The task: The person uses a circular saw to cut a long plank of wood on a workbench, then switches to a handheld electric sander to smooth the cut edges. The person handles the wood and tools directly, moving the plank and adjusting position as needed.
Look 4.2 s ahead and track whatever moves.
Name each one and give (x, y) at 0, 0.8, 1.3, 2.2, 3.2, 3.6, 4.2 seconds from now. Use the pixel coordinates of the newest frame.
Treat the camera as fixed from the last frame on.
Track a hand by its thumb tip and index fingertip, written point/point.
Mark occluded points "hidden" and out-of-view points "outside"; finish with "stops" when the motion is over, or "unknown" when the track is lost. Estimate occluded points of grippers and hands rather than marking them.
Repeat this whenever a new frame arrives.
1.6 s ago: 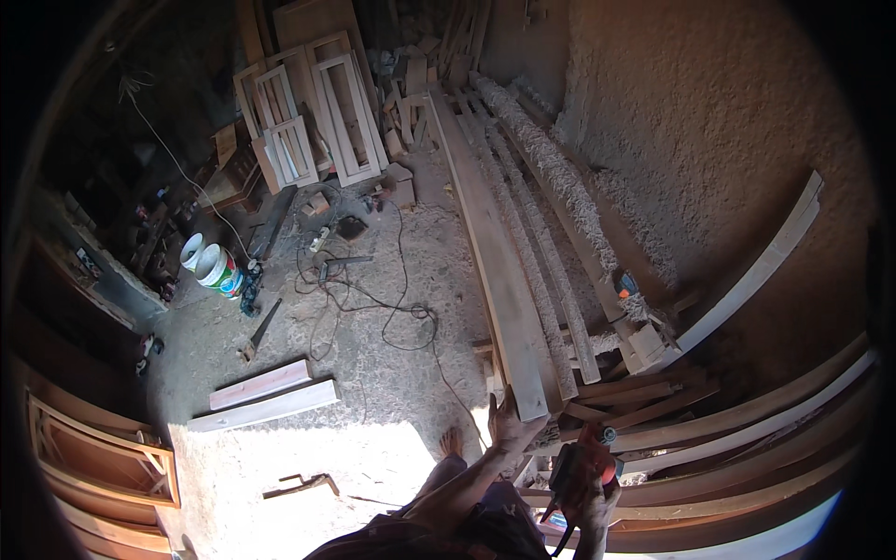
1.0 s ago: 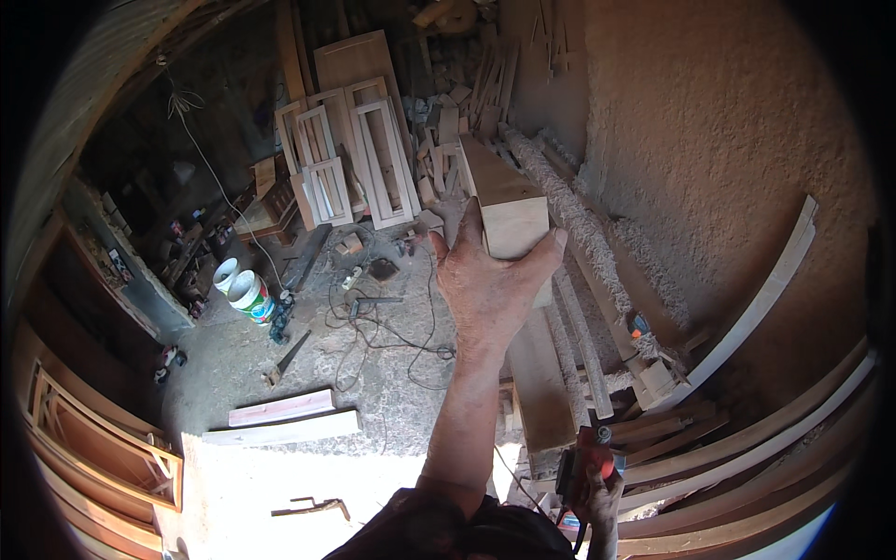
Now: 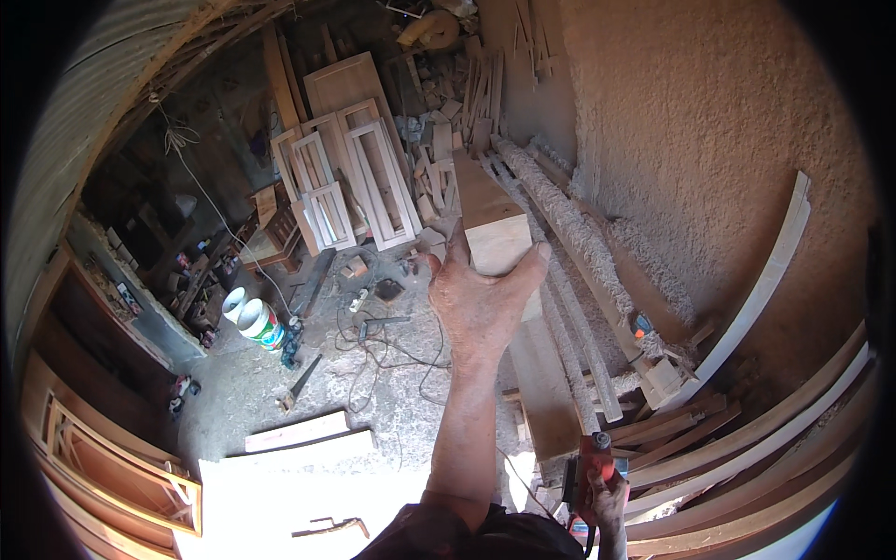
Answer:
long wooden plank: (486, 200) (509, 250) (517, 309) (537, 369) stops
red electric hand planer: (592, 479) (594, 485) (609, 491) (537, 371) (510, 293) (494, 256) (480, 212)
orange power cord: (524, 484) (524, 484) (524, 484) (563, 490) (498, 409) (454, 355) (447, 293)
left hand: (538, 253)/(491, 226) (570, 330)/(505, 282) (570, 446)/(530, 411) (548, 511)/(555, 507) (473, 418)/(467, 420) (409, 353)/(404, 356) (408, 275)/(407, 277)
right hand: (592, 473)/(594, 475) (596, 479)/(597, 483) (614, 497)/(617, 492) (542, 353)/(541, 373) (508, 270)/(514, 292) (491, 231)/(496, 249) (476, 194)/(480, 207)

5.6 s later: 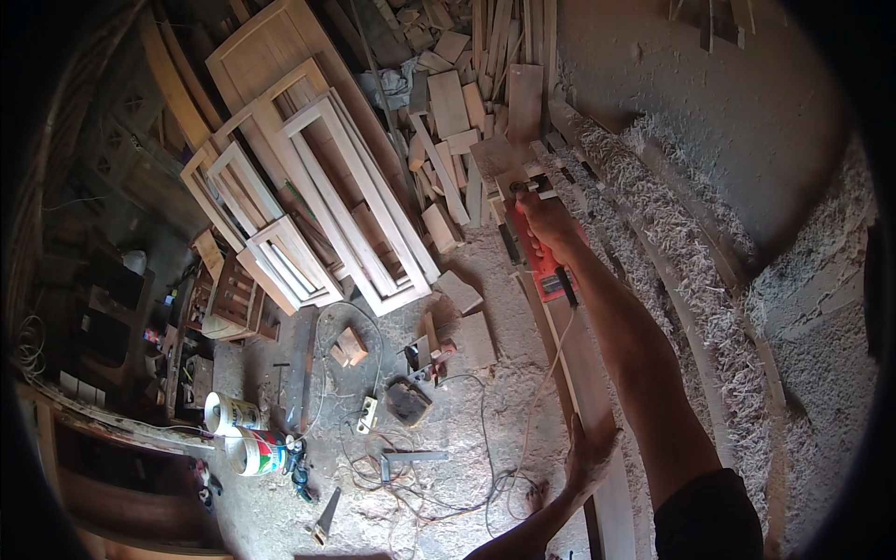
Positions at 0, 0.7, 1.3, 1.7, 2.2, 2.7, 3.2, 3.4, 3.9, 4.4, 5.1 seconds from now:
red electric hand planer: (536, 242) (529, 177) outside hidden hidden hidden hidden hidden hidden hidden hidden
left hand: (608, 439)/(600, 415) (606, 444)/(616, 421) outside outside outside unknown
right hand: (519, 197)/(524, 218) (517, 178)/(522, 186) outside unknown

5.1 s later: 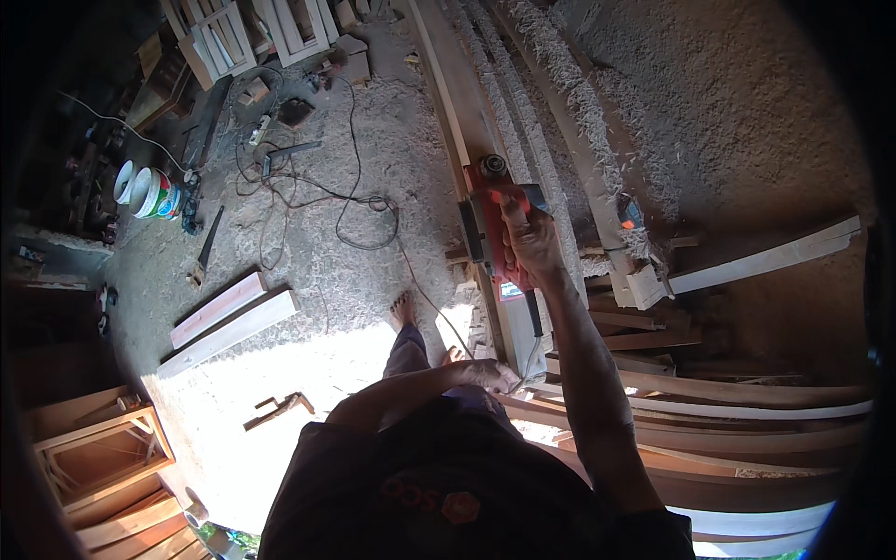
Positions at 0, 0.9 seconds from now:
red electric hand planer: (503, 228) (468, 116)
orange power cord: (515, 386) (440, 261)
left hand: (501, 389)/(511, 384) (398, 294)/(388, 300)
right hand: (503, 196)/(503, 221) (470, 80)/(474, 107)

